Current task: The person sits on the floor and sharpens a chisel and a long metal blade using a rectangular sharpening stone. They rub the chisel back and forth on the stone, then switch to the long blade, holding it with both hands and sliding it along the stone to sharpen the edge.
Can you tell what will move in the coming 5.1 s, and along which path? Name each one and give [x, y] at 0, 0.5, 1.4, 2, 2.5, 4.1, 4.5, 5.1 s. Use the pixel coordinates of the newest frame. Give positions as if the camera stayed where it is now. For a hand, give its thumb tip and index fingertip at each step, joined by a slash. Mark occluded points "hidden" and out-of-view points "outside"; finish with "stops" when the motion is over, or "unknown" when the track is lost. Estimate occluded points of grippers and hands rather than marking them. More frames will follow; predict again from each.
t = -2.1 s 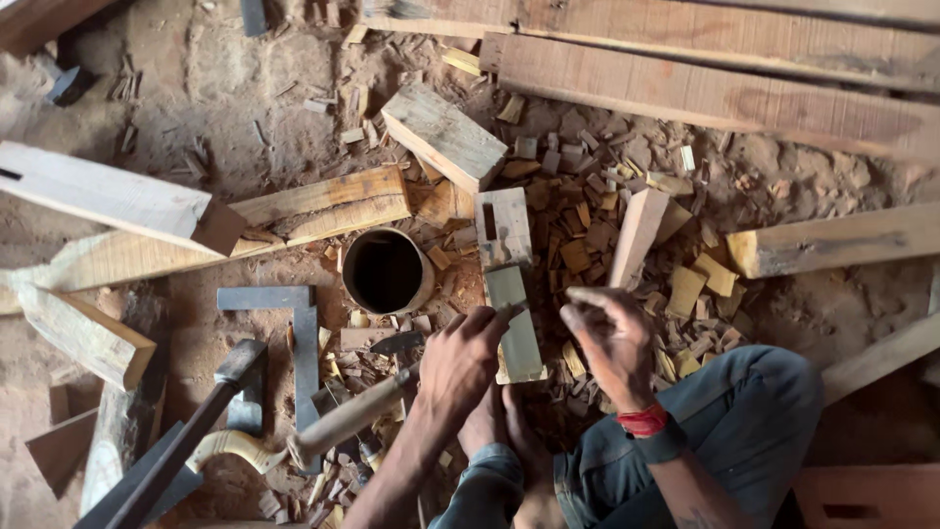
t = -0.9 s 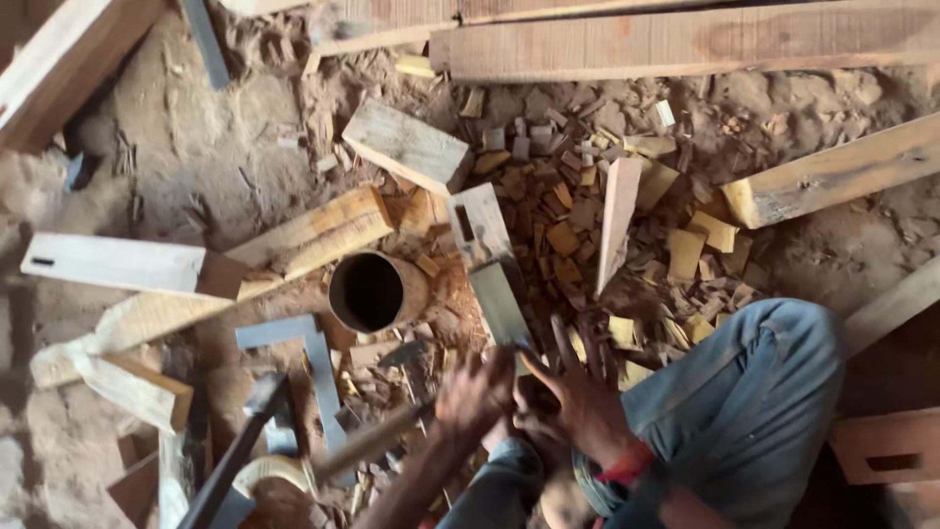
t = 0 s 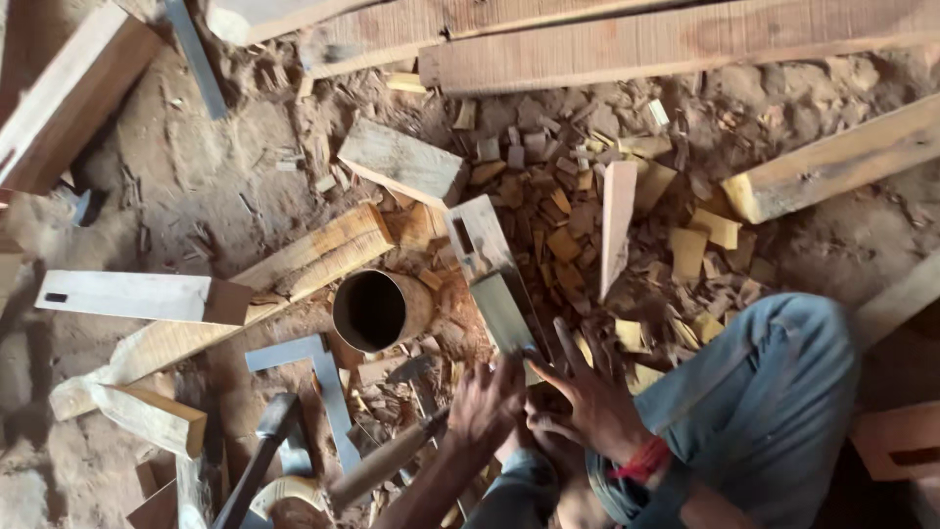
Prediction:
chisel with pale wooden handle: [423, 431] [410, 414] [410, 411] [401, 365] [399, 335] hidden hidden [530, 326]
left hand: [500, 360]/[505, 333] [499, 363]/[497, 329] [500, 370]/[511, 335] [487, 327]/[485, 302] [463, 285]/[459, 276] [547, 247]/[542, 223] [548, 269]/[540, 237] [534, 327]/[544, 308]
right hand: [525, 412]/[523, 342] [516, 410]/[519, 340] [513, 403]/[513, 336] [511, 366]/[511, 302] [491, 309]/[487, 248] unknown

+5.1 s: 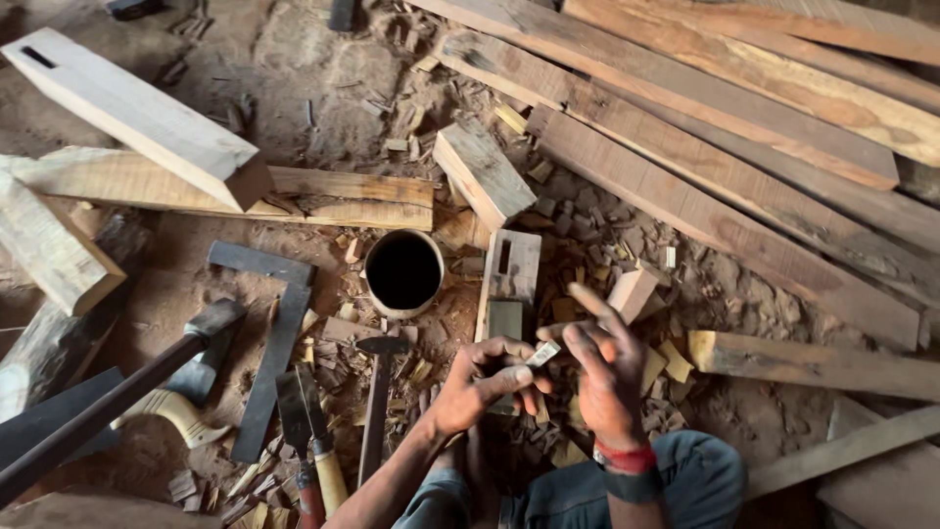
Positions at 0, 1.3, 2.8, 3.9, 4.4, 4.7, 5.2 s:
chisel with pale wooden handle: [521, 370] [519, 367] [424, 396] [400, 363] [396, 362] [391, 384] [392, 366]
left hand: [528, 372]/[538, 361] [529, 370]/[532, 359] [489, 374]/[501, 350] [454, 362]/[476, 347] [446, 368]/[474, 336] [449, 376]/[475, 354] [435, 371]/[470, 344]
right hand: [574, 330]/[576, 288] [558, 356]/[573, 305] [537, 354]/[551, 330] [489, 385]/[495, 321] [483, 399]/[502, 328] [474, 420]/[497, 343] [476, 405]/[502, 333]

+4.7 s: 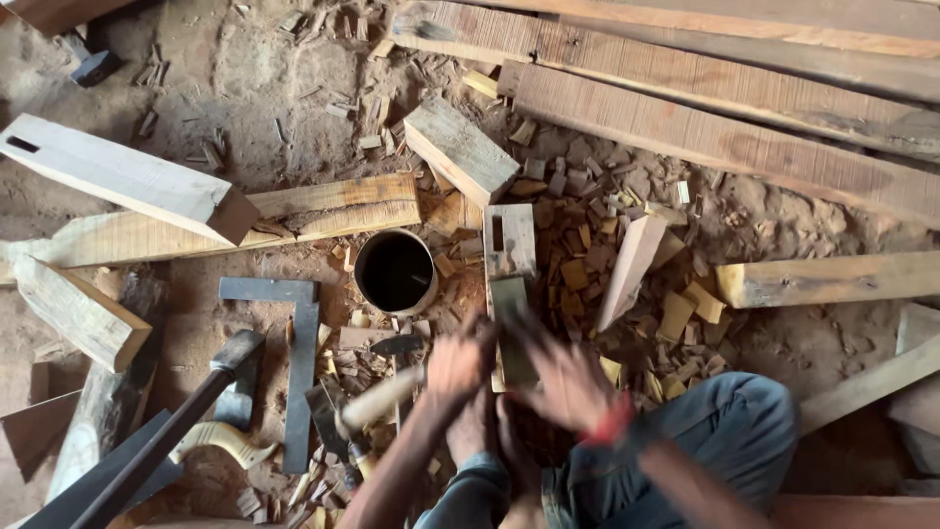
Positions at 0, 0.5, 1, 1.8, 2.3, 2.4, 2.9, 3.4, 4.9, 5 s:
chisel with pale wooden handle: [419, 375] [418, 357] [416, 342] [491, 350] [480, 370] [478, 371] [406, 378] [399, 368] [370, 425] [370, 425]
left hand: [477, 355]/[498, 329] [464, 352]/[493, 320] [461, 324]/[487, 297] [516, 341]/[505, 311] [519, 338]/[512, 310] [520, 337]/[514, 308] [491, 327]/[502, 317] [494, 342]/[498, 333] [319, 361]/[302, 350] [279, 376]/[255, 377]
right hand: [502, 397]/[512, 317] [502, 381]/[517, 306] [513, 347]/[513, 274] [520, 311]/[554, 255] [524, 310]/[563, 264] [528, 309]/[569, 264] [565, 338]/[599, 298] [509, 370]/[523, 326] [606, 338]/[611, 321] [612, 345]/[620, 323]

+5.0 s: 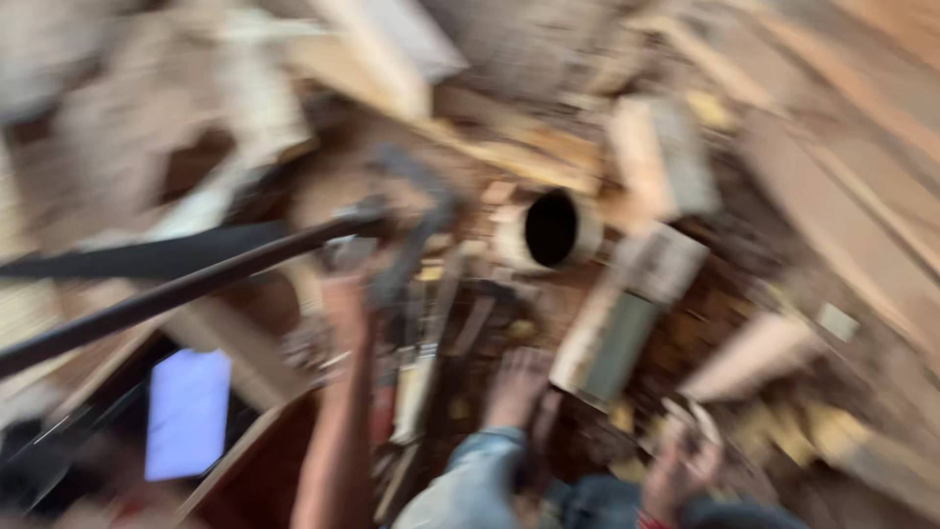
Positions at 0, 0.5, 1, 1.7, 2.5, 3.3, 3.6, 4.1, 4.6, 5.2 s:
long-handled adze with metal blade: [191, 287] [275, 242] [308, 268] [889, 402] [870, 470] [934, 429] outside outside outside outside
small pinkish wooden block: [752, 357] [752, 357] [756, 387] [787, 398] stops
left hand: [374, 257]/[355, 245] [288, 206]/[296, 216] [324, 252]/[349, 285] [708, 381]/[734, 336] [517, 344]/[525, 330] [519, 362]/[545, 326] [538, 385]/[572, 347] [534, 335]/[545, 311] [507, 334]/[531, 313] [490, 324]/[508, 314]
right hand: [680, 421]/[699, 406] [698, 423]/[719, 406] [728, 401]/[786, 402] [680, 360]/[679, 371] [825, 401]/[806, 427] [861, 353]/[842, 349] [885, 356]/[889, 370] [912, 349]/[926, 377] [906, 357]/[908, 380] [887, 354]/[900, 382]

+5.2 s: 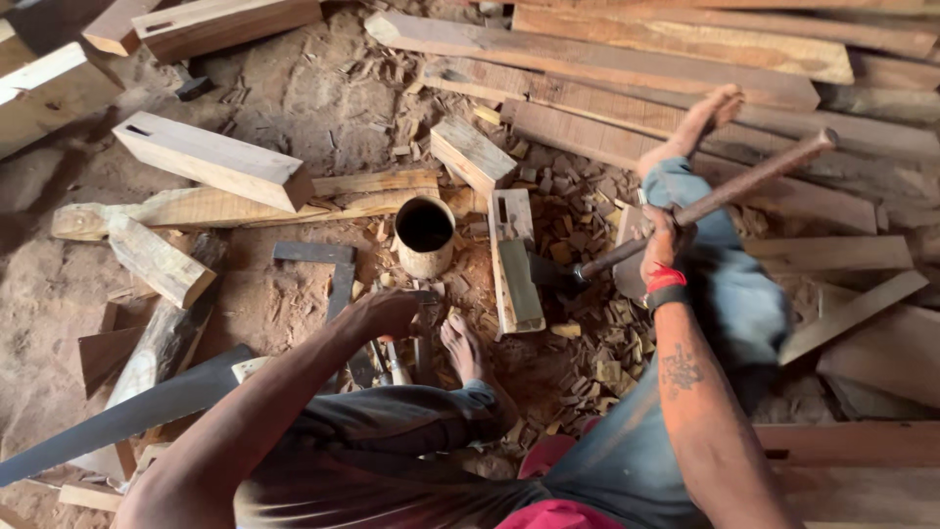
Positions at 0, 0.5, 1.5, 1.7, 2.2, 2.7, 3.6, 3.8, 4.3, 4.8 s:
rectangular green-grey sharpening stone: [520, 282] [520, 282] [520, 282] [512, 281] [502, 304] [502, 290] [531, 297] [519, 284] [523, 269] [531, 293]
long-handled adze with metal blade: [690, 215] [667, 222] [671, 231] [670, 237] [655, 248] [666, 248] [653, 281] [653, 280] [659, 278] [660, 276]
left hand: [424, 337]/[435, 325] [452, 379]/[419, 402] [540, 327]/[481, 280] [518, 333]/[475, 285] [462, 348]/[484, 318] [485, 335]/[478, 307] [506, 332]/[507, 309] [496, 309]/[503, 290] [506, 305]/[509, 284] [506, 316]/[511, 296]
right hand: [650, 195]/[667, 206] [627, 205]/[644, 221] [603, 229]/[615, 248] [598, 236]/[607, 250] [591, 251]/[599, 270] [587, 258]/[594, 271] [576, 276]/[584, 290] stops

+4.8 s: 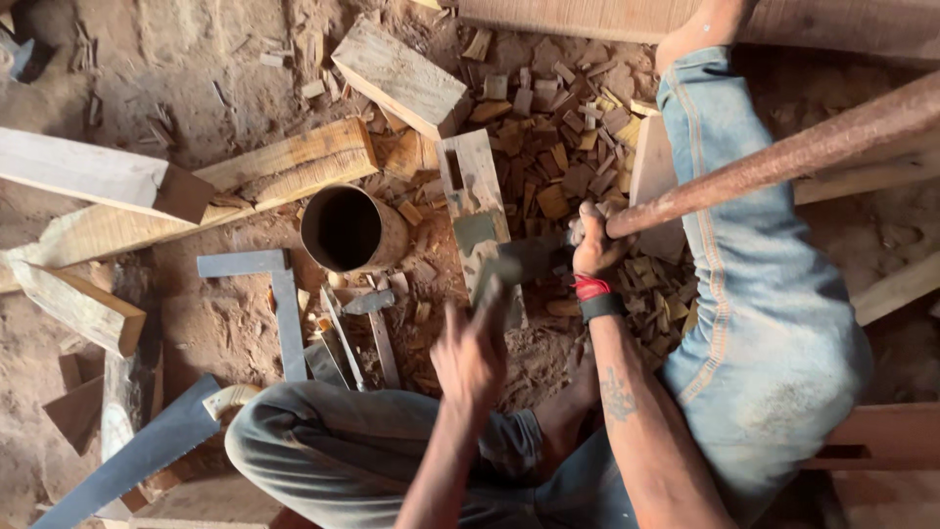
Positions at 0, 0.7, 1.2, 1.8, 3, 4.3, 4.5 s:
rectangular green-grey sharpening stone: [492, 301] [478, 268] [489, 290] [480, 269] [477, 277] [478, 286] [484, 311]
long-handled adze with metal blade: [705, 190] [704, 190] [704, 187] [705, 187] [697, 207] [701, 196] [698, 190]

